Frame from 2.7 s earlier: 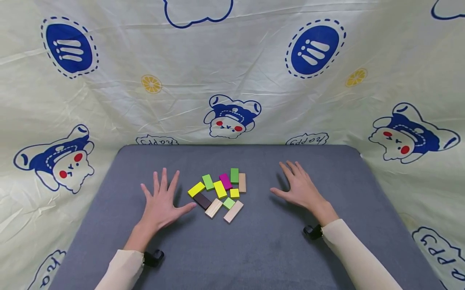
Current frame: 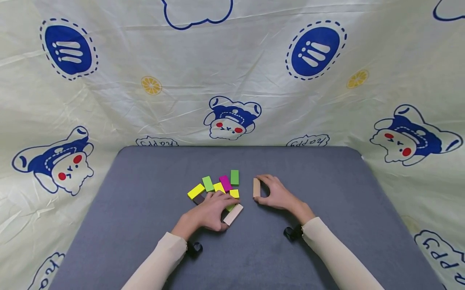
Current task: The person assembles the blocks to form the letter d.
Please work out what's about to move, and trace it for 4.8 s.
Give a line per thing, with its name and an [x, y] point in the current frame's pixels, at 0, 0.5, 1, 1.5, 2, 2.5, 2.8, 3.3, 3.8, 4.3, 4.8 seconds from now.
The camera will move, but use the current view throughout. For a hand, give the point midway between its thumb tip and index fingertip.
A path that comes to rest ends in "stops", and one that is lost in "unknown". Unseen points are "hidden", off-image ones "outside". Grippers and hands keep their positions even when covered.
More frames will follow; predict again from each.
tan wooden block: [256, 188] [257, 189] [263, 188] [270, 185] [274, 186] [270, 191] [267, 196] stops
pale wooden block: [233, 214] [234, 215] [239, 213] [256, 219] [266, 225] [268, 223] stops
left hand: [243, 212] [244, 214] [248, 212] [265, 218] [274, 223] [275, 221] [274, 220] [276, 219] [277, 219] [274, 213] [257, 200]
right hand: [263, 186] [264, 186] [269, 185] [277, 183] [281, 183] [277, 188] [273, 193] [273, 194] [274, 194] [277, 192] [275, 204]

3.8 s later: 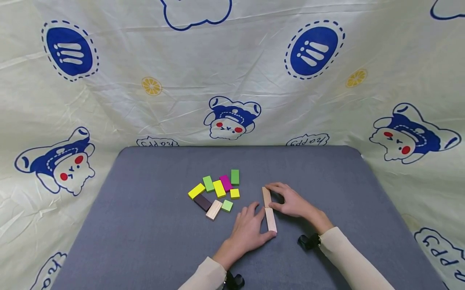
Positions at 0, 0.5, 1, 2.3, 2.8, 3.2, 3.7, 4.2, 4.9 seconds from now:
green block: [235, 177] [235, 177] [235, 177] [235, 177] [235, 177] [235, 176] [237, 174] [247, 171] [254, 173]
left hand: [278, 218] [274, 212] [257, 199] [246, 174] [245, 176] [244, 176] [245, 173] [255, 171] [262, 172]
right hand: [274, 193] [278, 191] [275, 203] stops

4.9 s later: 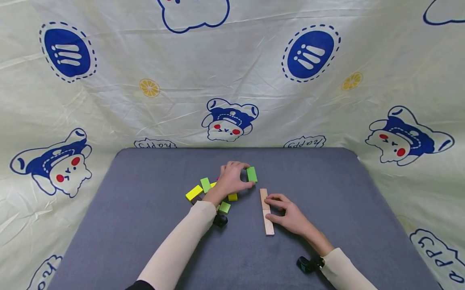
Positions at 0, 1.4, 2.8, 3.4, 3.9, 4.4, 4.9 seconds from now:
green block: [251, 175] [261, 179] stops
left hand: [260, 174] [268, 178] [269, 178] [269, 178] [264, 176] [246, 174] [235, 179]

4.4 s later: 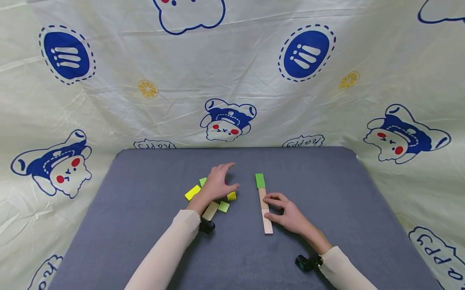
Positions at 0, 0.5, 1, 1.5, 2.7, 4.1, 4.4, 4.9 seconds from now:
magenta block: [221, 182] [221, 182] [222, 183] [223, 183] [236, 174] [256, 168] [256, 165] [256, 163]
left hand: [245, 173] [233, 178] [232, 181] [231, 182] [243, 172] [263, 167] [263, 164] [263, 162]

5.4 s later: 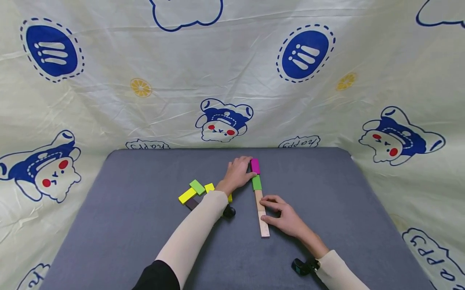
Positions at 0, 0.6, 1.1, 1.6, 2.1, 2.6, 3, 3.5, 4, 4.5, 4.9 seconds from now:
left hand: [262, 165] [260, 167] [263, 168] [263, 168] [261, 171] [243, 176] [219, 179] [195, 186] [192, 188] stops

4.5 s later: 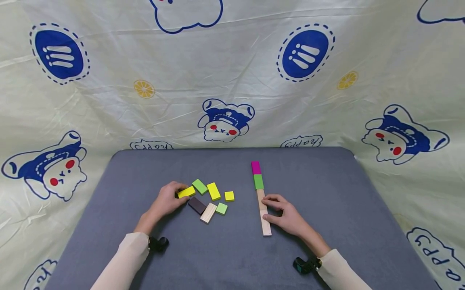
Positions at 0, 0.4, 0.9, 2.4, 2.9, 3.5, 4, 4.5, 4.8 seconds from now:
yellow rectangular block: [187, 193] [184, 190] [198, 182] [247, 189] stops
left hand: [197, 192] [196, 189] [209, 182] [256, 188] [258, 188] [253, 183] [230, 187] [223, 191] [226, 192]

